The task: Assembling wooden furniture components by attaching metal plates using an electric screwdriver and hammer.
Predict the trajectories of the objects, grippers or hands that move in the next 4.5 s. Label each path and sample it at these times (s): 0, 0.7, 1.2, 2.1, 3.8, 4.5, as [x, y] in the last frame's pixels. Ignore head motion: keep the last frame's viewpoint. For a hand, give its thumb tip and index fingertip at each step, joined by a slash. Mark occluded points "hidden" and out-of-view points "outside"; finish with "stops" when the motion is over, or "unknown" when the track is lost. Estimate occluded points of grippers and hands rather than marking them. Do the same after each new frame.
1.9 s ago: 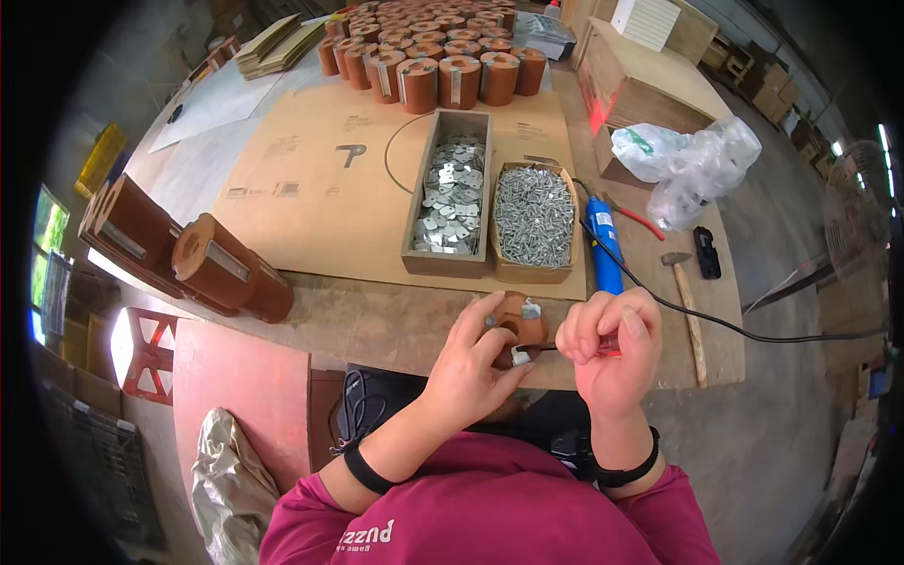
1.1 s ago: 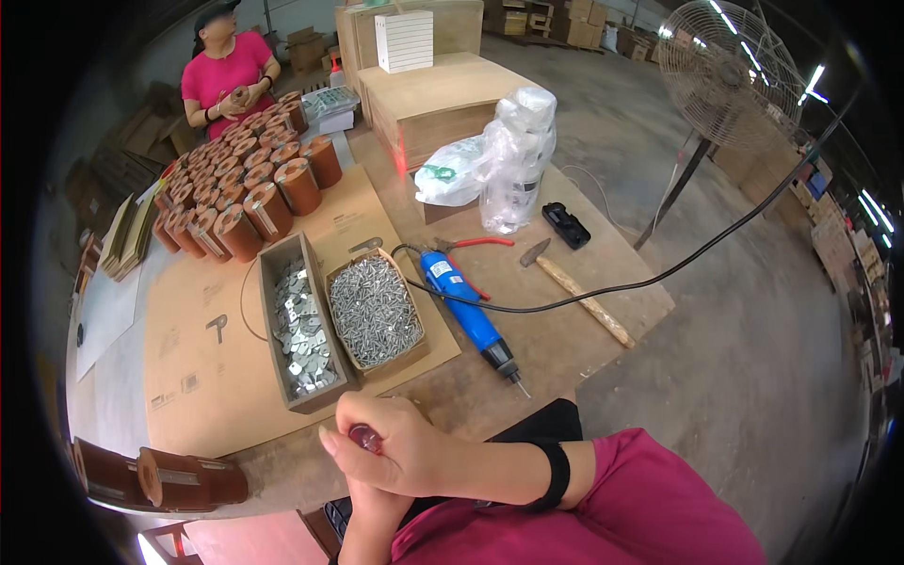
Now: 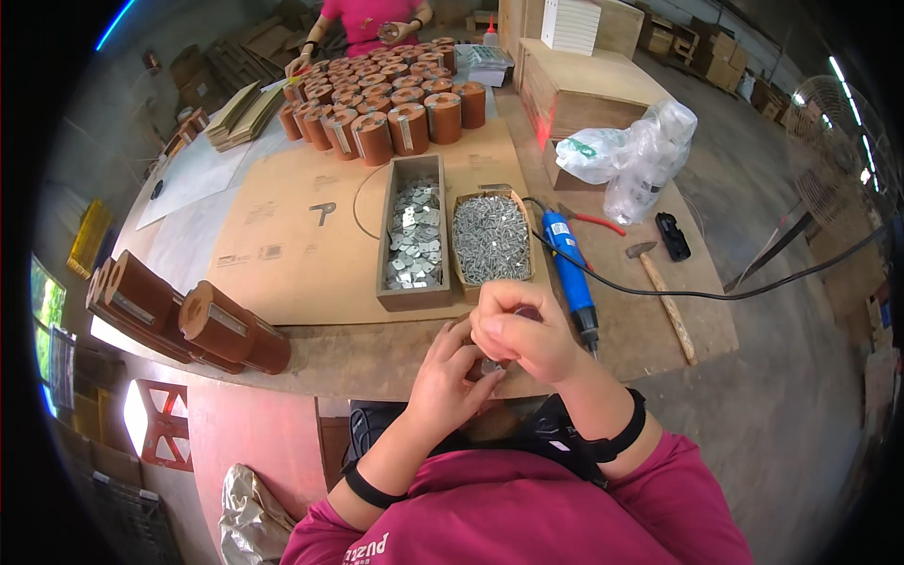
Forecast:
brown wooden cylinder with metal strips: [486, 364] [493, 343] stops
red-handled manual screwdriver: [520, 318] [545, 362] [679, 357] [621, 305] stops
left hand: [498, 377]/[488, 357] [500, 377]/[487, 353] [527, 381]/[500, 320] [515, 366]/[514, 318] [523, 362]/[514, 322] [524, 363]/[514, 326]
right hand: [485, 316]/[507, 329] [584, 356]/[558, 346] [693, 374]/[685, 356] [586, 441]/[585, 445] [602, 372]/[594, 374] [597, 362]/[590, 365]

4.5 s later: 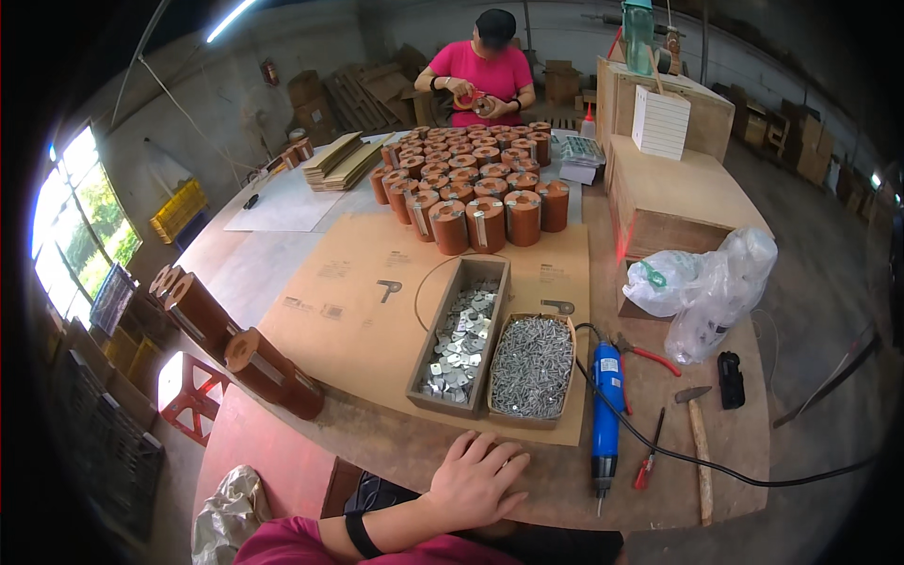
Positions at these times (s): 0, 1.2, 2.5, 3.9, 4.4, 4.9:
brown wooden cylinder with metal strips: [500, 471] [500, 471] [500, 471] [500, 471] [491, 473] [522, 368]
right hand: [623, 491]/[616, 492] [613, 474]/[606, 476] [612, 482]/[605, 485] [619, 559]/[621, 556] [489, 518]/[497, 476] [522, 404]/[546, 367]

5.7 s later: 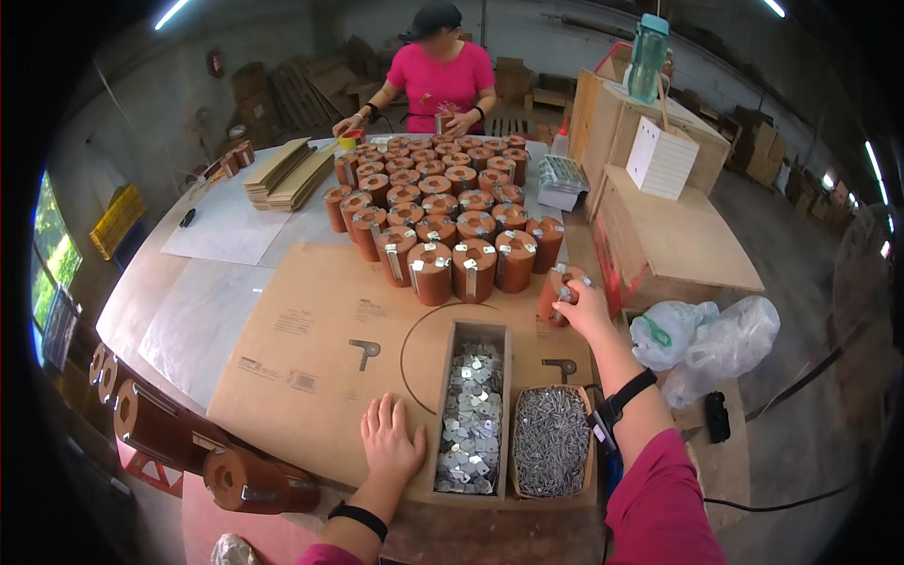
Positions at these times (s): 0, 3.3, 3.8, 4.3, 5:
brown wooden cylinder with metal strips: [243, 482] hidden [248, 474] [346, 523] [526, 533]
blue electric screwdriver: [621, 485] [621, 485] [612, 474] [617, 475] [618, 460]
right hand: [555, 307]/[567, 288] [584, 502]/[607, 477] [613, 502]/[633, 473] [607, 506]/[628, 479] [606, 479]/[634, 441]

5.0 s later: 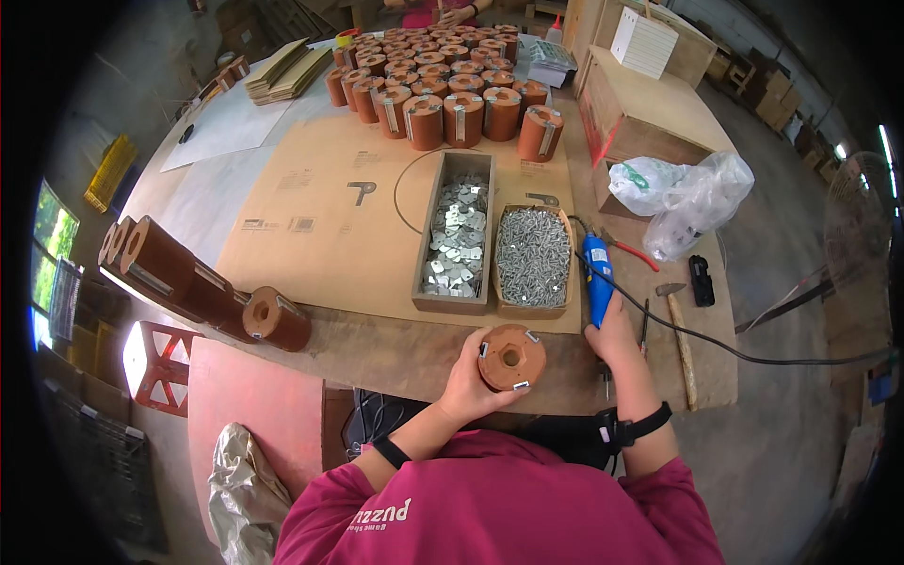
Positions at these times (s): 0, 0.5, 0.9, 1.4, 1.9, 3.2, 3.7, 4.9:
blue electric screwdriver: [600, 290] [632, 298] [610, 307] [607, 315] [610, 321] stops
left hand: [524, 389]/[492, 330] [521, 387]/[492, 326] [512, 388]/[489, 323] [523, 389]/[496, 328] [438, 257]/[435, 249] [518, 322]/[514, 312] [512, 320]/[513, 307] [516, 393]/[520, 368]
right hand: [592, 326]/[618, 290] [623, 327]/[617, 299] [602, 325]/[601, 307] [602, 326]/[592, 332] [603, 329]/[597, 327] stops

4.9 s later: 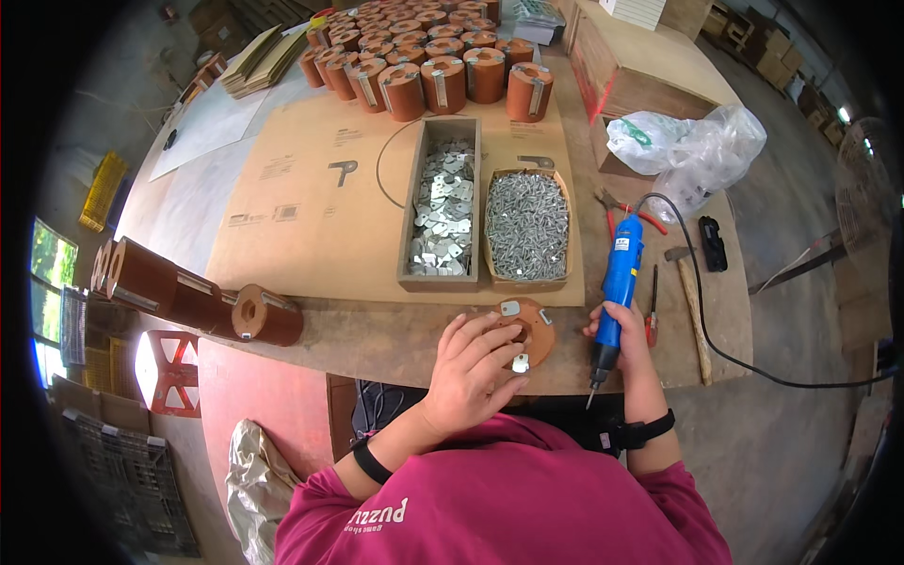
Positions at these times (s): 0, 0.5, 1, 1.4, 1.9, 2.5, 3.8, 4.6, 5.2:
blue electric screwdriver: [617, 294] [618, 293] [618, 293] [620, 294] [618, 291] [614, 293] [667, 290] [729, 389] hidden
left hand: [517, 376]/[519, 351] [518, 374]/[518, 351] [520, 376]/[519, 352] [519, 375]/[521, 352] [478, 266]/[469, 232] [504, 256]/[503, 243] [461, 325]/[464, 331] [504, 406]/[505, 420] [512, 414]/[513, 425]
right hand: [609, 303]/[606, 295] [610, 303]/[607, 295] [609, 304]/[606, 296] [610, 304]/[607, 296] [610, 301]/[606, 296] [609, 295]/[603, 293] [639, 323]/[641, 275] [745, 417]/[764, 299] unknown

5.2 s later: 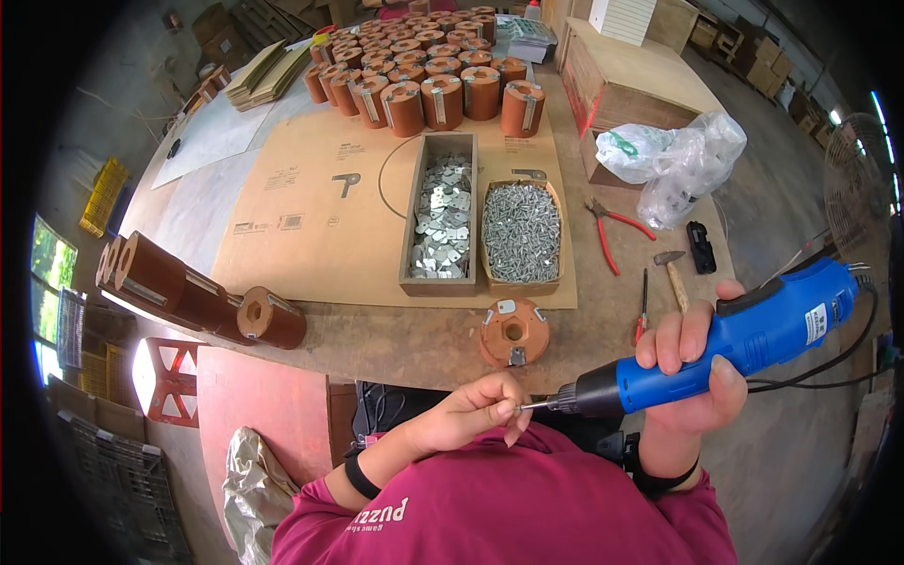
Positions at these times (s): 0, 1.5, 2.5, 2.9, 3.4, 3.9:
blue electric screwdriver: hidden [681, 306] [660, 292] [646, 289] [651, 277] hidden
small silver screw: [517, 408] [520, 359] hidden hidden hidden hidden
left hand: [509, 405]/[510, 416] [510, 360]/[520, 348] [515, 369]/[521, 340] [523, 372]/[515, 340] stops

